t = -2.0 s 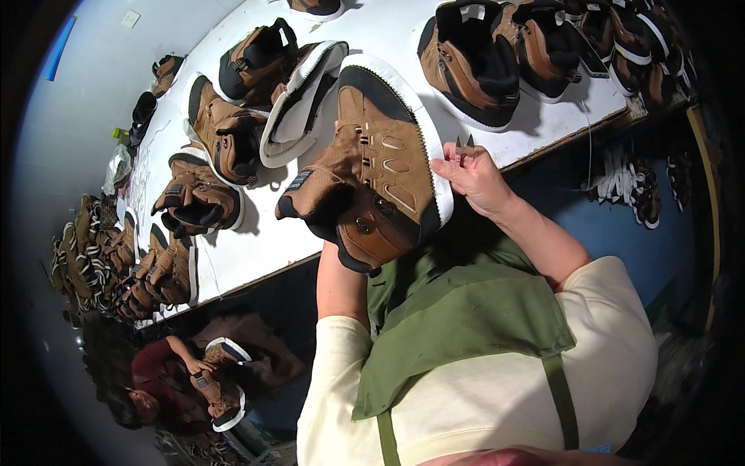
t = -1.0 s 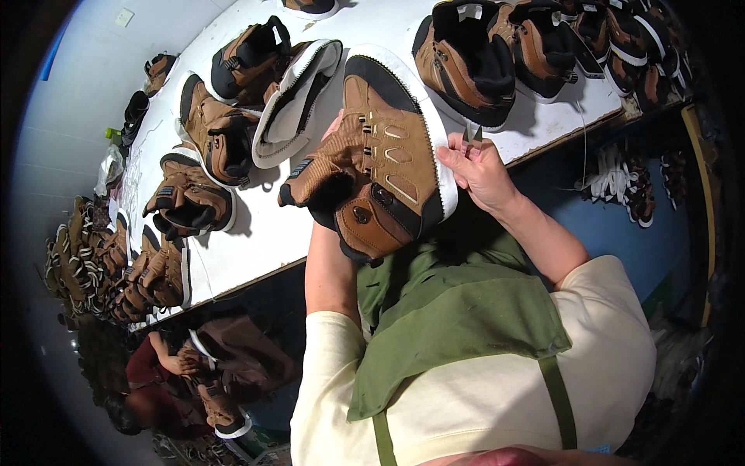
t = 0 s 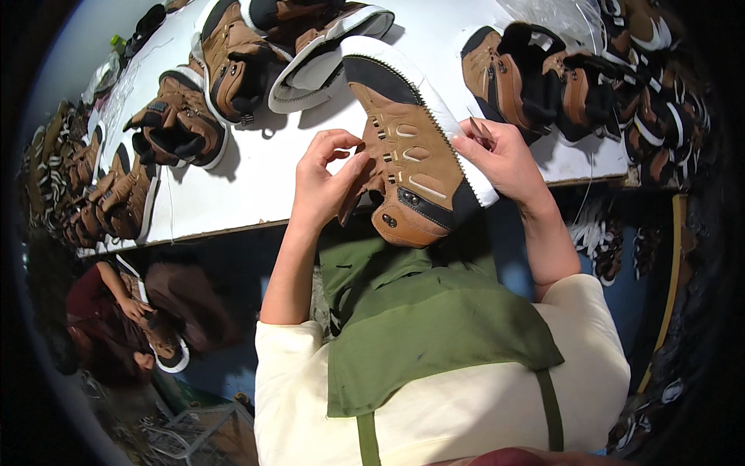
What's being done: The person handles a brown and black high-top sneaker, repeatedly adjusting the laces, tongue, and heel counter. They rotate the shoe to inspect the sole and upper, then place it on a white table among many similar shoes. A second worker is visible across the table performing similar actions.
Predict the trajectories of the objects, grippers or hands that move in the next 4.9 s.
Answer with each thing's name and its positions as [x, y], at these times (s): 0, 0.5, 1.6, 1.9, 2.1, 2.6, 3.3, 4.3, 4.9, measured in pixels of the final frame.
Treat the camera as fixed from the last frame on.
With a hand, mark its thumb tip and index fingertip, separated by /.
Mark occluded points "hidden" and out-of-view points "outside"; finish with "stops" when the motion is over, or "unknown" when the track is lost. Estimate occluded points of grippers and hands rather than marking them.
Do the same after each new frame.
brown and black high-top sneaker: [413, 151] [413, 148] [414, 147] [415, 148] [415, 148] [414, 149] [414, 149] [402, 155] [398, 155]
small metal thread snips: [481, 133] [470, 125] [473, 131] [472, 136] [472, 134] [474, 134] [473, 135] [394, 123] [386, 127]
left hand: [361, 157]/[358, 144] [380, 138]/[379, 127] [386, 135]/[381, 130] [386, 133]/[380, 130] [384, 140]/[376, 138] [386, 139]/[381, 133] [384, 139]/[378, 137] [376, 130]/[374, 135] [375, 131]/[371, 133]
right hand: [454, 140]/[462, 150] [450, 131]/[467, 136] [450, 136]/[454, 129] [450, 140]/[449, 127] [450, 141]/[450, 127] [452, 141]/[451, 128] [449, 141]/[450, 122] [407, 133]/[410, 121] [404, 136]/[404, 132]

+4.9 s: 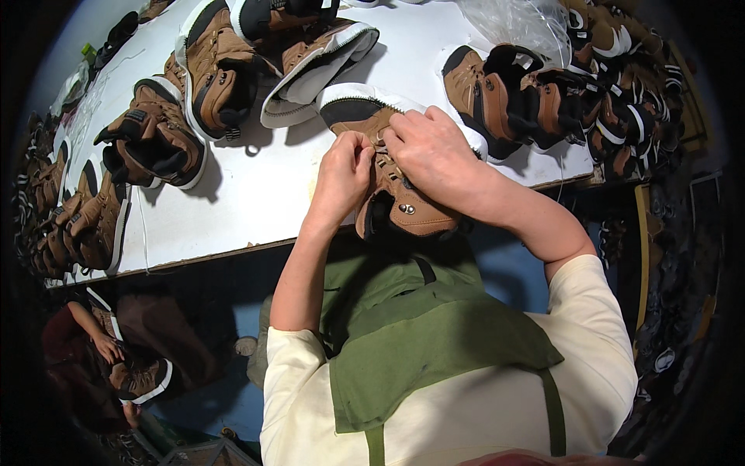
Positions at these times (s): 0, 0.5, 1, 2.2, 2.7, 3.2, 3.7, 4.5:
brown and black high-top sneaker: [393, 170] [393, 169] [396, 168] [428, 141] [409, 124] [408, 159] [414, 150] [429, 94]
small metal thread snips: [384, 142] [383, 142] [388, 138] [500, 110] [494, 85] [463, 122] [491, 146] [475, 73]
left hand: [367, 147]/[363, 149] [368, 147]/[364, 149] [357, 142]/[356, 144] [364, 188]/[357, 151] [342, 96]/[334, 84] [405, 97]/[390, 78] [412, 180]/[433, 148] [410, 72]/[395, 38]
right hand: [402, 151]/[402, 146] [401, 151]/[402, 147] [408, 140]/[404, 131] [477, 117]/[474, 117] [476, 93]/[469, 101] [445, 135]/[444, 114] [469, 149]/[471, 133] [476, 79]/[478, 61]

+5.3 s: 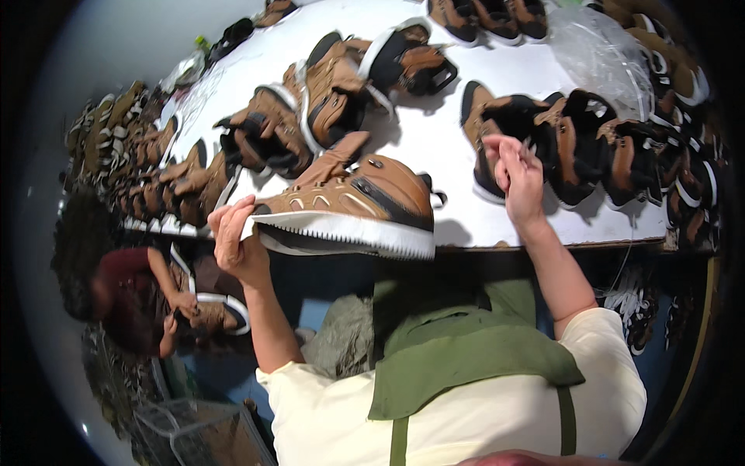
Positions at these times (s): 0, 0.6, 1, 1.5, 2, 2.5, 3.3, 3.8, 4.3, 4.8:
brown and black high-top sneaker: [347, 207] [361, 239] [391, 218] [385, 208] [382, 209] [388, 218] stops
small metal thread snips: [526, 150] [460, 198] [451, 233] [445, 238] [441, 230] [436, 254] [387, 191] [380, 203] [377, 208] [383, 203]
left hand: [259, 210]/[256, 202] [291, 208]/[279, 198] [333, 190]/[324, 173] [360, 233]/[347, 226] [347, 235]/[338, 225] [372, 221]/[360, 214] [369, 215]/[366, 212] [364, 215]/[361, 213] stops
right hand: [499, 144]/[480, 142] [438, 198]/[434, 211] [418, 249]/[419, 237] [408, 249]/[415, 227] [407, 248]/[408, 230] [418, 270]/[428, 259] [398, 197]/[392, 184] [390, 207]/[393, 200] [394, 205]/[395, 206] [402, 201]/[400, 199]

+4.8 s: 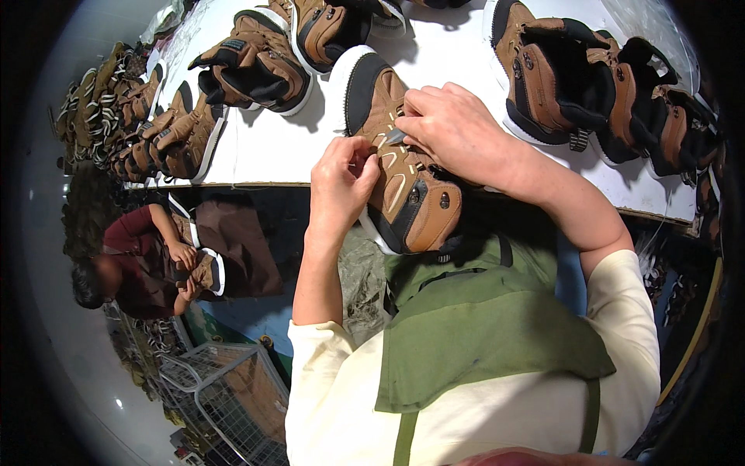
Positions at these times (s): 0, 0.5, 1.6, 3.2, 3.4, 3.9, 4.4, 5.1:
brown and black high-top sneaker: [404, 164] [403, 163] [401, 166] [404, 156] [421, 149] [407, 144] [458, 82] [351, 134]
small metal thread snips: [395, 137] [396, 135] [388, 144] [520, 188] [503, 195] [498, 169] [556, 161] [493, 160]
left hand: [371, 155]/[366, 146] [374, 158]/[375, 146] [372, 156]/[375, 149] [355, 167]/[361, 159] [360, 171]/[362, 164] [308, 241]/[321, 242] [348, 211]/[349, 198] [320, 180]/[346, 158]
right hand: [420, 135]/[416, 132] [413, 137]/[413, 125] [411, 143]/[411, 142] [487, 179]/[494, 173] [481, 198]/[484, 183] [469, 173]/[461, 152] [518, 161]/[514, 131] [435, 181]/[444, 114]

